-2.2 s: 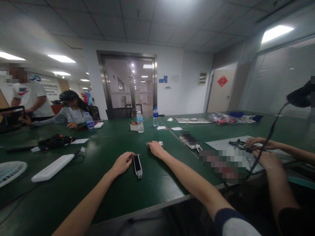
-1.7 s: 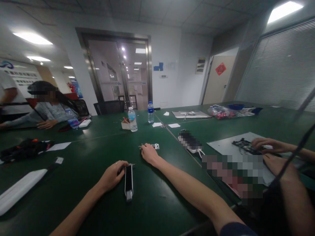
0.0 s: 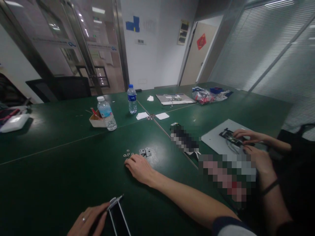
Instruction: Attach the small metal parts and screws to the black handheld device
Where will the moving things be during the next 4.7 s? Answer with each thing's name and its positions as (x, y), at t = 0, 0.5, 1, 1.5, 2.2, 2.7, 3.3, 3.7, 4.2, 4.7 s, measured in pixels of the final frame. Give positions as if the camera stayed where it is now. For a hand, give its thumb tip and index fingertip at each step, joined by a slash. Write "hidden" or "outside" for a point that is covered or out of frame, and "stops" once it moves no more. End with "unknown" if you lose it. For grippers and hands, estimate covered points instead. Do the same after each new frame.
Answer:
right hand: (127, 167)/(126, 165) (132, 161)/(127, 159) (138, 161)/(138, 158) (136, 161)/(137, 156) (133, 163)/(132, 158) (131, 164)/(128, 163) (129, 180)/(124, 180) (124, 196)/(119, 197) (123, 197)/(121, 196) (124, 200)/(120, 196)

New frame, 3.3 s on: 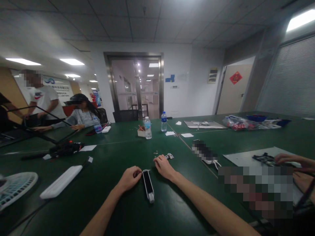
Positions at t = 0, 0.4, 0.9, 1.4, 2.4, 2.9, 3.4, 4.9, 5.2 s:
right hand: (156, 161)/(153, 162) (152, 168)/(149, 170) (151, 170)/(150, 170) (151, 171)/(150, 169) (154, 169)/(153, 162) (164, 159)/(161, 156) (160, 158)/(160, 159) (150, 173)/(151, 171) (151, 171)/(150, 170)

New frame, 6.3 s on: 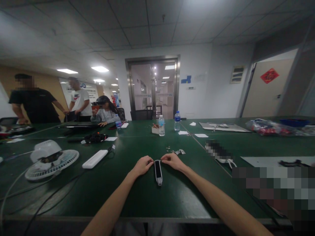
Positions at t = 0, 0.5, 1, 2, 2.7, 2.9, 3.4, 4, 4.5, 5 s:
right hand: (162, 162)/(161, 161) (168, 156)/(166, 151) (173, 153)/(171, 153) (165, 158)/(165, 159) (163, 163)/(163, 161) (163, 163)/(162, 161) (161, 163)/(162, 162) (179, 152)/(178, 151) (176, 153)/(177, 155) (166, 158)/(167, 160)

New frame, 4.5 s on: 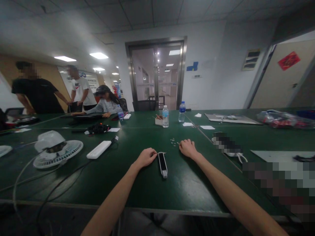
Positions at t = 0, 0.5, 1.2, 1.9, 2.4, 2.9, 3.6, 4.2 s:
black handheld device with white frame: (162, 164) (162, 163) (146, 160) (149, 161) stops
left hand: (157, 154)/(157, 156) (155, 154)/(156, 155) (142, 151)/(142, 153) (144, 152)/(144, 155) (145, 152)/(145, 155) (145, 152)/(145, 155) stops
right hand: (180, 145)/(181, 146) (170, 149)/(170, 151) (154, 150)/(152, 150) (153, 151)/(151, 151) (152, 152)/(149, 149) (152, 153)/(152, 152) (153, 153)/(152, 152) (177, 142)/(176, 141)

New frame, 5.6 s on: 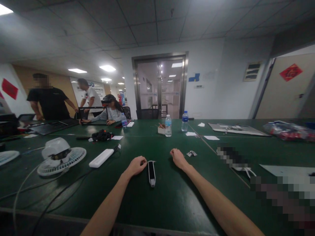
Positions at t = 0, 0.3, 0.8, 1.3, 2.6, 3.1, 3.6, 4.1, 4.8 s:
right hand: (172, 153)/(171, 155) (158, 160)/(157, 161) (158, 161)/(157, 161) (157, 163)/(155, 162) (158, 163)/(157, 162) (156, 163)/(156, 163) (157, 163)/(156, 162) (160, 164)/(157, 161) (181, 154)/(179, 153)

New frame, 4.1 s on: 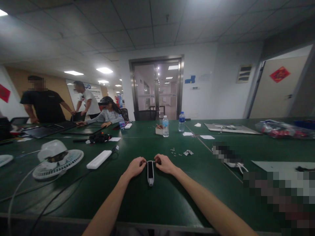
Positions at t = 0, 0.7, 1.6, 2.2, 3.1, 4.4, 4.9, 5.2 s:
right hand: (157, 164)/(155, 160) (178, 153)/(176, 152) (179, 152)/(180, 154) (176, 152)/(174, 150) (181, 151)/(180, 150) (176, 152)/(175, 153) (176, 153)/(175, 154) (176, 154)/(176, 155)

